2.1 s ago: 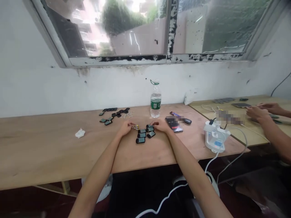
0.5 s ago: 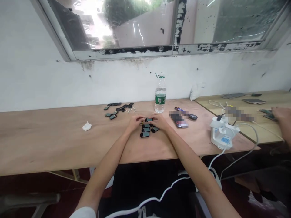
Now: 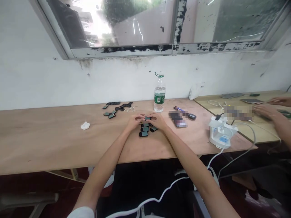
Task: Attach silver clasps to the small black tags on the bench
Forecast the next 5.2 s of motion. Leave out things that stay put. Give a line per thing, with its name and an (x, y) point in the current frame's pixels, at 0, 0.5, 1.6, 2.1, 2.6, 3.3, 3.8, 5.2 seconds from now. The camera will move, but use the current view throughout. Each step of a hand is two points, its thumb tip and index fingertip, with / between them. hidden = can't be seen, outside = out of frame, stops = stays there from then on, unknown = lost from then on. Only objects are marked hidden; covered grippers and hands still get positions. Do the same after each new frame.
small black tag: (148, 119) (147, 119) (155, 118) (154, 118) (154, 118) (154, 118) (154, 118) hidden
left hand: (145, 119)/(145, 118) (146, 121)/(145, 117) (140, 120)/(140, 119) (140, 119)/(140, 121) (138, 120)/(139, 120) (138, 121)/(140, 119) (139, 123)/(138, 123) (145, 118)/(148, 118)
right hand: (147, 120)/(146, 117) (146, 121)/(145, 118) (156, 118)/(155, 118) (155, 123)/(152, 123) stops

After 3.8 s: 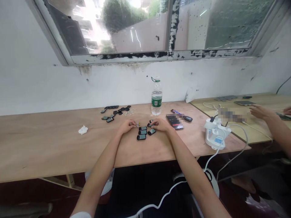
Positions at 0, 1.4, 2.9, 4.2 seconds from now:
left hand: (137, 126)/(136, 127) (143, 122)/(146, 122) (143, 124)/(142, 121) (135, 124)/(137, 124)

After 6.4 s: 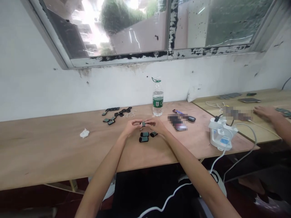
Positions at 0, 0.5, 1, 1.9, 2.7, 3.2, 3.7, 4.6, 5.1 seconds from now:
small black tag: (144, 124) (147, 126) (147, 130) stops
left hand: (143, 125)/(142, 121) (142, 124)/(142, 123) (142, 129)/(144, 129) (139, 132)/(140, 131) (153, 129)/(153, 129) (151, 128)/(155, 127) (152, 126)/(155, 124) (151, 125)/(153, 125) unknown
right hand: (145, 125)/(143, 124) (148, 128)/(147, 126) (150, 127)/(147, 129) (156, 125)/(153, 123) (156, 126)/(155, 126) (156, 128)/(156, 123) unknown

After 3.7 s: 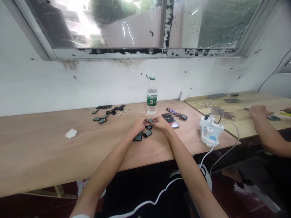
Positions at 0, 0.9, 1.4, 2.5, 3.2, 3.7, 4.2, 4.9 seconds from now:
small black tag: (149, 121) (149, 120) (150, 119) (145, 116) stops
small black tag: (148, 127) (148, 127) hidden (148, 119) stops

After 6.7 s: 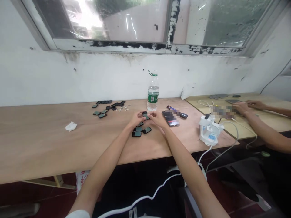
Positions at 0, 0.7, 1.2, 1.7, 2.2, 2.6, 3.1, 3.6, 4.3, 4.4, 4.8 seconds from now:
small black tag: (145, 113) (145, 113) (145, 113) (145, 113) (145, 113) (145, 113) (151, 110) (149, 113) (146, 115) stops
left hand: (148, 119)/(147, 111) (147, 119)/(147, 111) (148, 119)/(146, 112) (148, 118)/(145, 113) (147, 117)/(144, 112) (147, 114)/(144, 112) (141, 119)/(141, 119) (140, 120)/(141, 119) (142, 114)/(144, 114) stops

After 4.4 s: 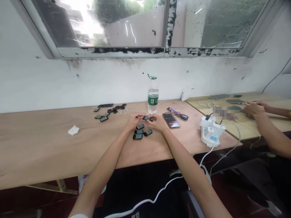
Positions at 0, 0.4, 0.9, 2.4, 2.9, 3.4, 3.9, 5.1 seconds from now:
small black tag: (148, 133) (148, 133) (148, 133) (148, 133) (149, 125) (146, 125) (145, 125) (151, 129)
left hand: (143, 117)/(145, 116) (144, 117)/(145, 117) (144, 121)/(143, 117) (132, 132)/(135, 129) (137, 127)/(140, 126) (141, 126)/(143, 125) (142, 126)/(142, 125) (134, 128)/(136, 129)
right hand: (147, 121)/(147, 119) (146, 120)/(147, 118) (146, 122)/(146, 119) (149, 135)/(148, 133) (147, 128)/(147, 126) (145, 127)/(144, 126) (145, 126)/(143, 125) (148, 131)/(146, 131)

